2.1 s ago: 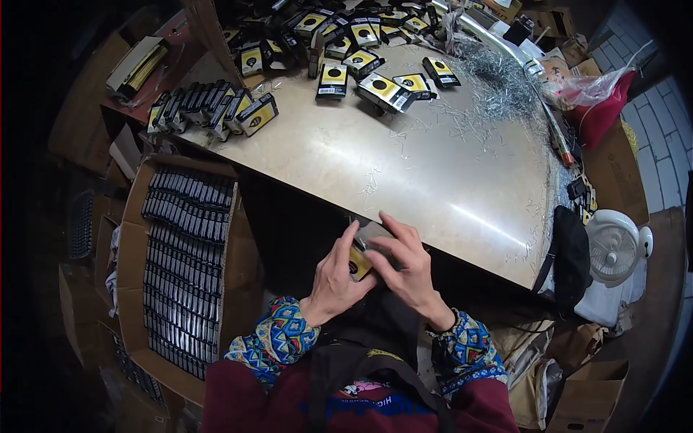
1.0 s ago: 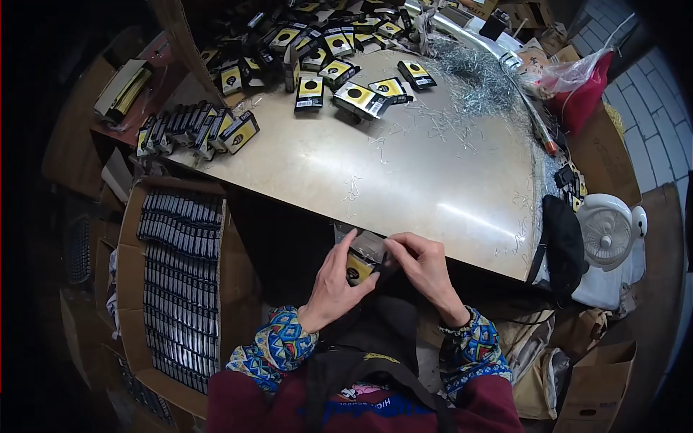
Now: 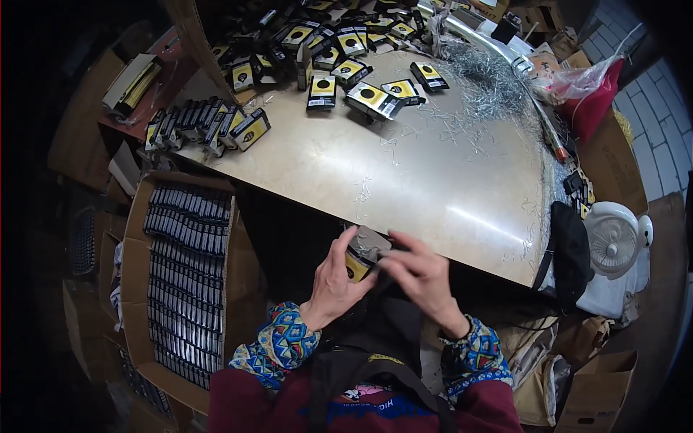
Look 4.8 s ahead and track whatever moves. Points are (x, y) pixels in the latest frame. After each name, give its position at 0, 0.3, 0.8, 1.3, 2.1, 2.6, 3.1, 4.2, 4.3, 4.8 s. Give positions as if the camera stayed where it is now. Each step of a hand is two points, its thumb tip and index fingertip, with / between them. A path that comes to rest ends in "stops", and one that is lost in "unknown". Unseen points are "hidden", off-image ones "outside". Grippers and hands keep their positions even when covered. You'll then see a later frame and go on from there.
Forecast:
small black and yellow box: (363, 258) (363, 261) (366, 261) (374, 251) (368, 259) (365, 262) (413, 208) (262, 113) stops
small black and yellow box: (374, 100) (374, 100) (374, 100) (374, 100) (374, 100) (374, 100) (374, 100) (370, 132) (369, 137) (322, 234)
left hand: (374, 273)/(354, 230) (376, 273)/(360, 237) (377, 273)/(357, 234) (382, 272)/(365, 222) (374, 271)/(360, 239) (376, 265)/(364, 241) (392, 220)/(384, 188) (370, 137)/(363, 117) (370, 141)/(365, 123) (300, 208)/(312, 205)
right hand: (384, 261)/(384, 252) (373, 269)/(377, 244) (376, 263)/(373, 253) (400, 242)/(399, 233) (379, 257)/(378, 243) (376, 267)/(375, 255) (432, 213)/(432, 192) (484, 150)/(491, 138) (478, 152)/(485, 139) (426, 163)/(437, 139)

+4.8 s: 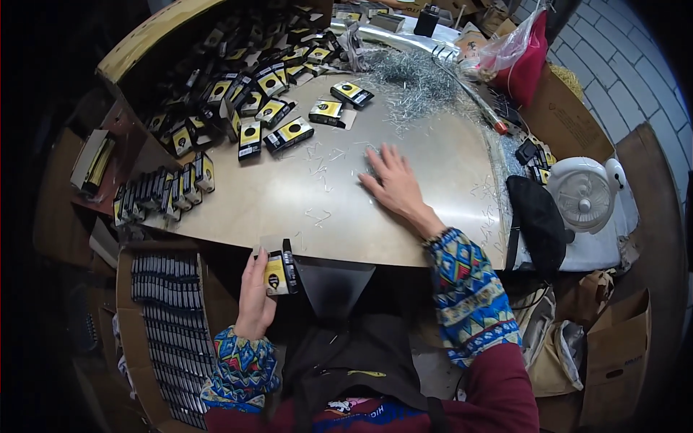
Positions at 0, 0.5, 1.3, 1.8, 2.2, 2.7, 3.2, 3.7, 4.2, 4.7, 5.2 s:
small black and yellow box: (278, 271) (331, 330) (326, 321) (319, 312) (316, 297) (318, 290) (322, 295) (324, 289) (269, 180) (237, 178) (210, 178)
left hand: (257, 250)/(268, 245) (332, 323)/(332, 314) (342, 332)/(321, 313) (334, 326)/(307, 292) (336, 307)/(303, 275) (337, 303)/(303, 272) (333, 298)/(310, 278) (342, 294)/(316, 269) (273, 188)/(264, 173) (245, 171)/(235, 141) (294, 139)/(282, 107)
right hand: (367, 179)/(374, 152) (320, 234)/(320, 208) (346, 333)/(330, 319) (338, 307)/(335, 300) (329, 307)/(320, 282) (333, 303)/(327, 286) (331, 295)/(328, 282) (348, 281)/(336, 274) (365, 230)/(360, 213) (446, 205)/(454, 187) (492, 146)/(509, 146)

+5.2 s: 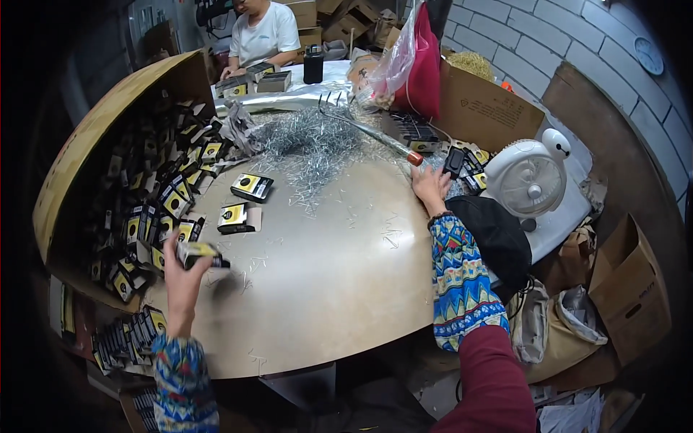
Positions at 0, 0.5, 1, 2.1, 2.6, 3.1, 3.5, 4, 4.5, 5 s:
small black and yellow box: (201, 255) (235, 300) (237, 354) (261, 382) (328, 411) (332, 417) (322, 411) (306, 404) (290, 395) (285, 399)
left hand: (205, 263)/(183, 233) (241, 317)/(221, 288) (253, 360)/(225, 333) (238, 371)/(250, 358) (319, 404)/(316, 396) (325, 410)/(319, 399) (342, 415)/(316, 403) (324, 406)/(287, 390) (315, 395)/(272, 382) (305, 390)/(268, 381)
right hand: (406, 170)/(424, 161) (353, 241)/(364, 217) (377, 198)/(384, 183) (330, 247)/(331, 222) (279, 319)/(276, 291) (320, 389)/(297, 377) (337, 423)/(317, 416) (318, 393)/(313, 385) (301, 386)/(296, 380) (298, 395)/(288, 385)

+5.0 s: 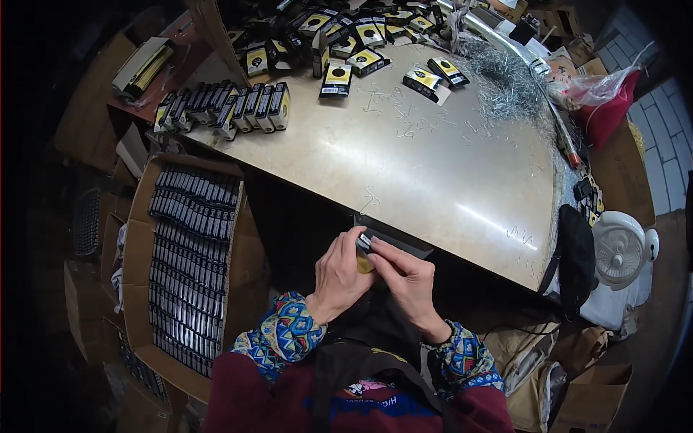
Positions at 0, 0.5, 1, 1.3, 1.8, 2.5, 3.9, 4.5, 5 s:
small black and yellow box: (365, 253) (368, 253) hidden hidden hidden (303, 117) stops
small black and yellow box: (423, 83) (423, 83) (423, 83) (428, 84) (418, 89) (366, 178) (356, 304) (337, 295) (356, 268)
left hand: (376, 261)/(359, 227) (376, 259)/(361, 236) (328, 118)/(323, 88) (398, 94)/(412, 74) (401, 106)/(400, 82) (371, 196)/(357, 162) (357, 291)/(358, 282) (346, 306)/(335, 275) (372, 284)/(346, 240)
right hand: (376, 259)/(374, 243) (377, 259)/(376, 250) (418, 198)/(418, 182) (454, 122)/(461, 113) (447, 91)/(463, 85) (366, 133)/(362, 110) (388, 260)/(377, 234) (365, 293)/(364, 281) (372, 270)/(385, 239)

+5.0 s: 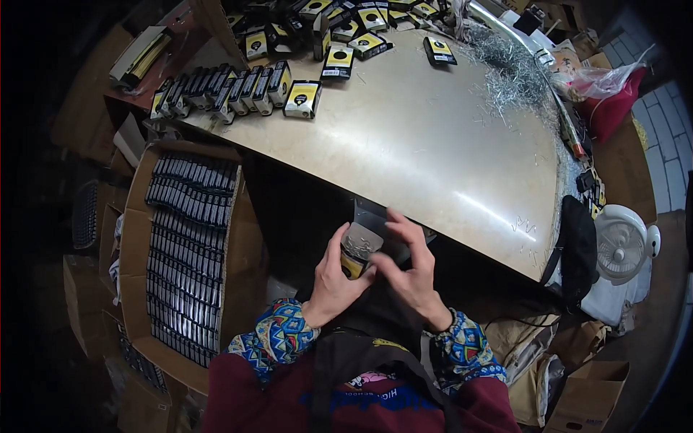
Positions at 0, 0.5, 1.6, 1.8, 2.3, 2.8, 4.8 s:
small black and yellow box: (357, 253) (364, 246) (365, 248) (368, 241) (372, 247) (371, 247) (299, 106)
left hand: (374, 271)/(347, 224) (379, 264)/(349, 218) (375, 254)/(359, 229) (376, 255)/(365, 226) (378, 257)/(367, 225) (379, 258)/(364, 227) (291, 74)/(288, 56)
right hand: (373, 255)/(387, 223) (385, 253)/(388, 238) (372, 256)/(375, 240) (374, 248)/(378, 229) (382, 245)/(378, 231) (383, 248)/(380, 235) (305, 128)/(320, 82)

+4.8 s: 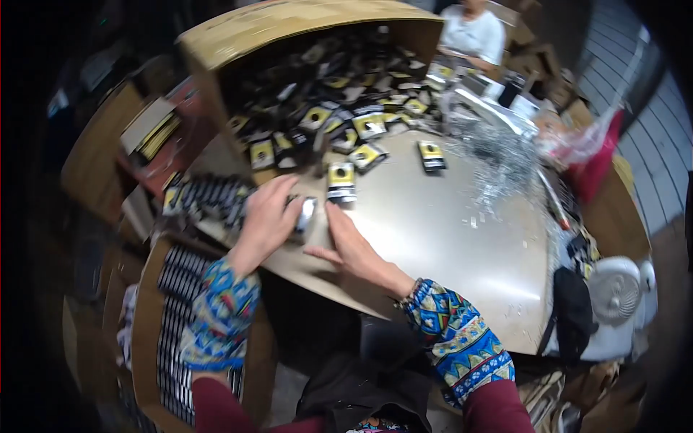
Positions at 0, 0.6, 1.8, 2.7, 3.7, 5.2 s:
metal hand rake with red-tipped handle: (552, 199) (545, 187) (585, 209) (594, 228) (584, 243) (581, 155)
worn gray cardboard scoop: (447, 108) (447, 108) (474, 134) (466, 213) (474, 201) (462, 47)
tangled clump of silver pins: (501, 158) (501, 158) (506, 197) (518, 228) (524, 218) (536, 117)
left hand: (298, 199)/(294, 179) (431, 162)/(425, 163) (429, 105)/(434, 95) (422, 242)/(453, 195) (447, 212)/(452, 191) (423, 51)/(418, 42)
right hand: (313, 247)/(325, 205) (549, 204)/(552, 204) (642, 218)/(621, 235) (568, 195)/(572, 222) (566, 197)/(569, 225) (632, 115)/(629, 132)

